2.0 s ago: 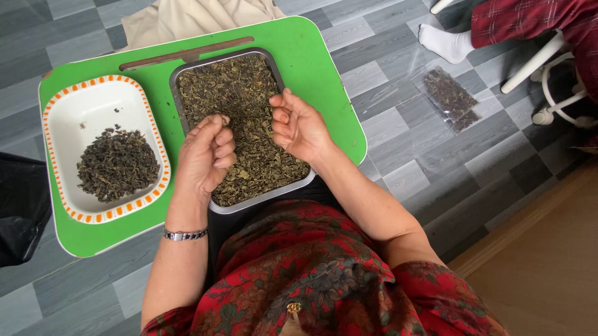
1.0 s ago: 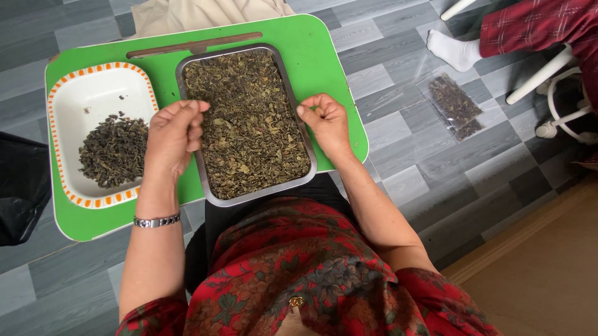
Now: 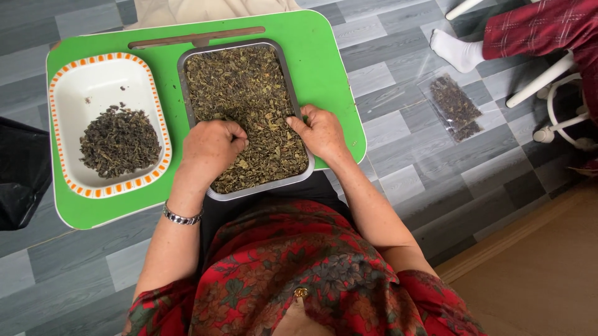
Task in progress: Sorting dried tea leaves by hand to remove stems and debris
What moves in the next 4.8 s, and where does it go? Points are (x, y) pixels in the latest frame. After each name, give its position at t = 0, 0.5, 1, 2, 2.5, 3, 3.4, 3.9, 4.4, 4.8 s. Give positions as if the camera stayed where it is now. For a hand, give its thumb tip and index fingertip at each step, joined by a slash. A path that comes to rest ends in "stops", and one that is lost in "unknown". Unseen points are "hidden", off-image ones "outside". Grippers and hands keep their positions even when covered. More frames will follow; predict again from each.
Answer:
metal tray of dried tea leaves: (245, 119) (245, 119) (245, 119) (245, 119) (245, 119) (245, 119) (242, 118) (237, 116) (234, 114) (232, 114)
left hand: (241, 142)/(243, 138) (177, 122)/(205, 119) (58, 132)/(84, 124) outside/(45, 92) (35, 140)/(9, 126) (76, 163)/(39, 150) (82, 175)/(46, 154) (88, 174)/(59, 152) (132, 118)/(134, 116) (242, 131)/(237, 130)
right hand: (292, 121)/(295, 120) (295, 117)/(297, 119) (298, 105)/(301, 112) (76, 43)/(68, 68) (180, 44)/(172, 42) (293, 108)/(298, 92) (287, 119)/(291, 93) (284, 115)/(285, 90) (279, 113)/(282, 90) (277, 113)/(282, 88)

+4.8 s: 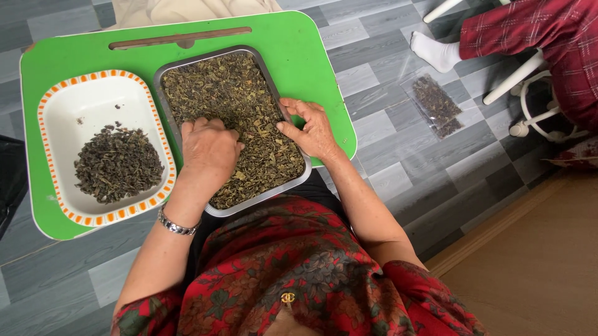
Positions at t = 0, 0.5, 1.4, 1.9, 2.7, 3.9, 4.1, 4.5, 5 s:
left hand: (240, 145)/(234, 145) (239, 151)/(235, 155) (228, 150)/(229, 153) (220, 143)/(223, 144) (220, 142)/(222, 141) (205, 137)/(212, 130) (206, 140)/(214, 131) (206, 145)/(213, 131) (212, 147)/(218, 132)
right hand: (274, 126)/(279, 100) (277, 118)/(275, 102) (245, 160)/(248, 147) (249, 139)/(249, 141) (238, 154)/(241, 150) (235, 154)/(235, 153) (235, 155)/(238, 155) (244, 151)/(243, 155) (243, 147)/(244, 151)

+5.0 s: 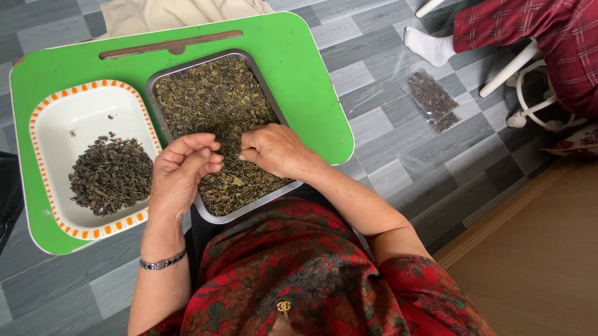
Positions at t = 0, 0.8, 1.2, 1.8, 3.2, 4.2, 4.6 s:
left hand: (209, 152)/(214, 137) (199, 146)/(202, 135) (220, 154)/(226, 149) (253, 157)/(249, 154) (217, 127)/(225, 133) (199, 128)/(214, 130) (215, 140)/(223, 141)
right hand: (240, 151)/(241, 154) (252, 140)/(255, 149) (252, 134)/(255, 145) (265, 131)/(267, 135) (262, 139)/(255, 136) (239, 166)/(229, 166) (250, 148)/(245, 148)

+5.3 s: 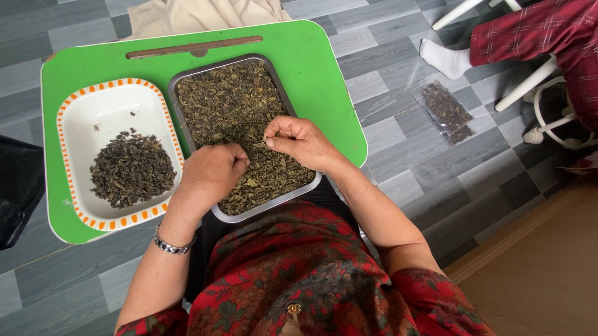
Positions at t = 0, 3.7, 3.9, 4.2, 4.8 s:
right hand: (267, 142)/(262, 140) (251, 137)/(246, 146) (259, 140)/(255, 150) (269, 138)/(258, 146) (273, 143)/(264, 149)

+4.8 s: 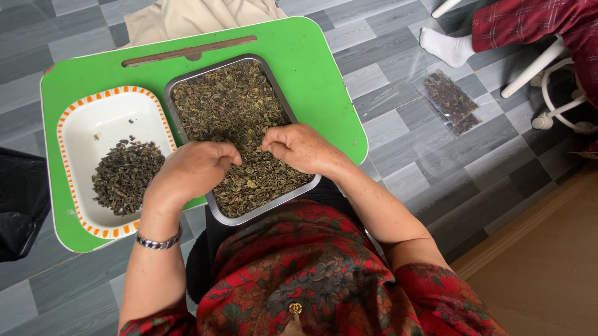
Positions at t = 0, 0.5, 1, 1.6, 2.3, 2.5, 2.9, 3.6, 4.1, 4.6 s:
left hand: (227, 154)/(242, 162) (226, 154)/(233, 155) (250, 157)/(255, 154) (239, 157)/(247, 160) (238, 157)/(244, 157) (243, 162)/(247, 162) (241, 149)/(249, 155) (242, 159)/(246, 155) (241, 159)/(246, 157) (259, 160)/(265, 160)
right hand: (270, 144)/(262, 151) (264, 148)/(256, 148) (274, 145)/(266, 148) (271, 149)/(268, 155) (271, 142)/(268, 150) (276, 147)/(272, 152) (279, 145)/(274, 150) (270, 157)/(258, 157) (270, 143)/(262, 148) (274, 138)/(269, 146)

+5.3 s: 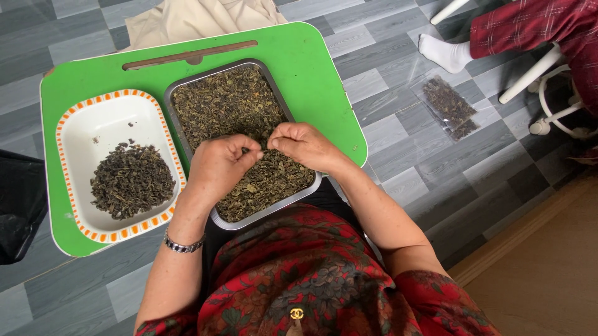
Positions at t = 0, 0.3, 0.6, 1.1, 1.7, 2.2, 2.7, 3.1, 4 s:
left hand: (256, 151)/(261, 148) (267, 165)/(271, 160) (249, 155)/(254, 154) (255, 158)/(258, 155) (248, 156)/(252, 162) (235, 151)/(241, 156) (228, 141)/(230, 137) (229, 143)/(227, 141) (232, 153)/(240, 133)
right hand: (274, 139)/(267, 145) (276, 136)/(269, 139) (277, 138)/(269, 137) (277, 142)/(271, 146) (275, 146)/(271, 150) (267, 151)/(261, 155) (264, 158)/(259, 162) (261, 165)/(257, 165) (277, 127)/(265, 133)

